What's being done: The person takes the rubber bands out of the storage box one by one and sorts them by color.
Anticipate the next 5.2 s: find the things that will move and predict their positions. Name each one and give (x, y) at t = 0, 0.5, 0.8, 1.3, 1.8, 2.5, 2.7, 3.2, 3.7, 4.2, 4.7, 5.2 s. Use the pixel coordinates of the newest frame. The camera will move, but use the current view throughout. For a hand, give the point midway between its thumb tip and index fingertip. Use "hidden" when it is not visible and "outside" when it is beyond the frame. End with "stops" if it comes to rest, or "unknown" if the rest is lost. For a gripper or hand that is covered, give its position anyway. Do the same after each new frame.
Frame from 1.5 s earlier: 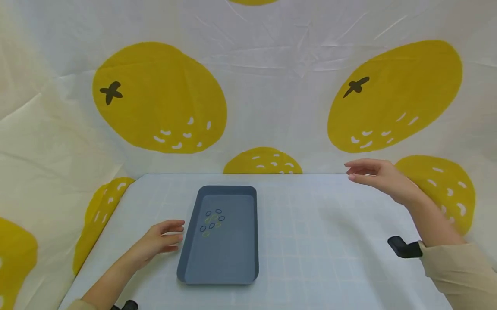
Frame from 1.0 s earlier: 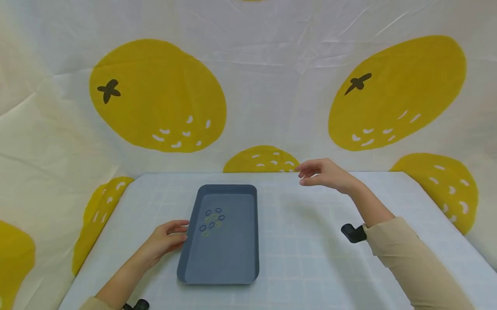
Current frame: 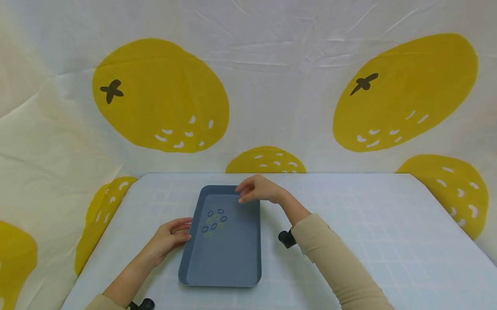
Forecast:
blue rubber band: (224, 219) (224, 219) (224, 219) (224, 219) (223, 219) (222, 218) (223, 215) (224, 211) (232, 205) (252, 200) (264, 200) (270, 206)
right hand: (237, 198) (222, 210) (220, 214) (223, 220) (223, 223) (223, 219) (223, 216) (222, 211) (231, 204) (251, 199) (265, 200) (272, 206)

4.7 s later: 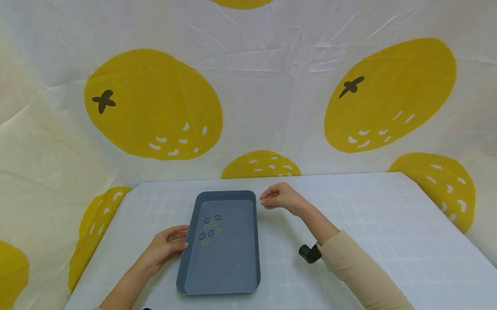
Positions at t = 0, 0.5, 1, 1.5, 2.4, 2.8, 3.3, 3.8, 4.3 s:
blue rubber band: (260, 203) (266, 209) (267, 212) stops
right hand: (261, 203) (268, 209) (268, 213) (267, 216) (262, 202) (252, 199) (238, 197) (226, 204) (217, 216)

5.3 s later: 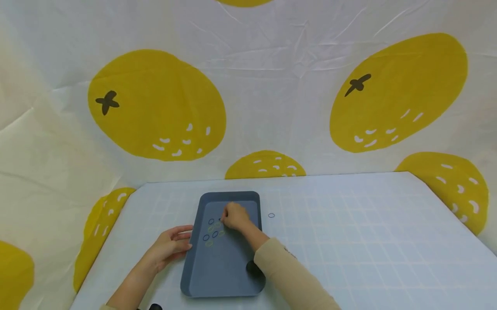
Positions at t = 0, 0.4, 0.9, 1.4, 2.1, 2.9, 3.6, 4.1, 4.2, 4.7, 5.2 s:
blue rubber band: (221, 219) (223, 214) (229, 205) (250, 200) (265, 202) (278, 213) stops
right hand: (222, 222) (224, 216) (228, 204) (249, 201) (266, 204) (279, 214) (280, 215) (279, 207) (276, 204) (255, 198) (234, 202)

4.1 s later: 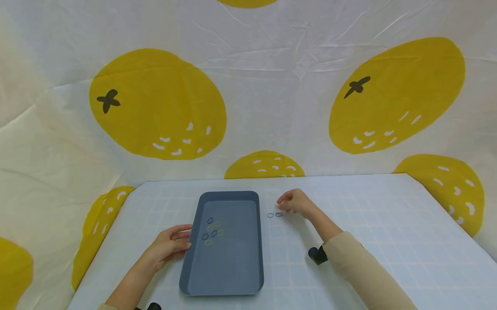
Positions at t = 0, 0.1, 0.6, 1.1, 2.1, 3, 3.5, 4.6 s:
yellow rubber band: (217, 224) (217, 224) (217, 224) (217, 224) (217, 224) (218, 224) (217, 222) (242, 206)
right hand: (278, 206) (276, 204) (254, 198) (234, 201) (215, 221) (216, 227) (218, 223) (244, 210)

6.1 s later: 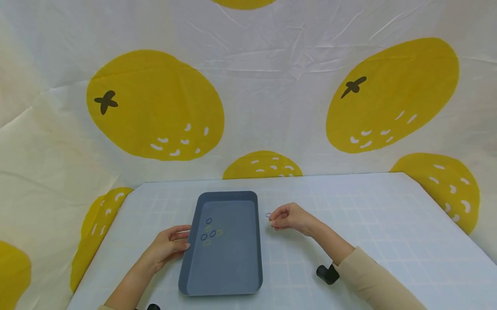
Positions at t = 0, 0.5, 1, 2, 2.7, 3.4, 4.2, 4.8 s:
yellow rubber band: (269, 221) (271, 232) stops
yellow rubber band: (220, 232) (220, 232) (220, 232) (220, 232) (220, 232) (219, 233) (224, 223) (241, 211)
right hand: (271, 225) (272, 233) (271, 235) (239, 213) (215, 226) (218, 236) (225, 223) (242, 211)

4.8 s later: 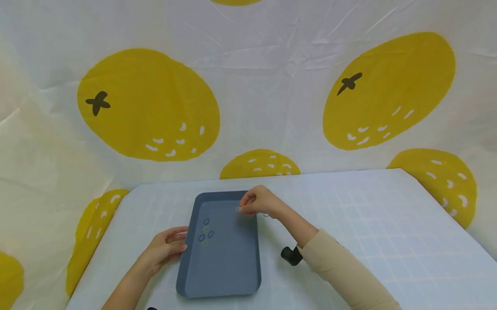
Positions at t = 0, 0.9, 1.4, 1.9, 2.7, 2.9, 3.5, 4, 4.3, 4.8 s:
yellow rubber band: (238, 211) (273, 215) (278, 229) stops
right hand: (239, 211) (274, 216) (279, 231) (279, 234) (273, 219) (260, 215) (230, 216) (214, 226) (211, 232) (210, 237)

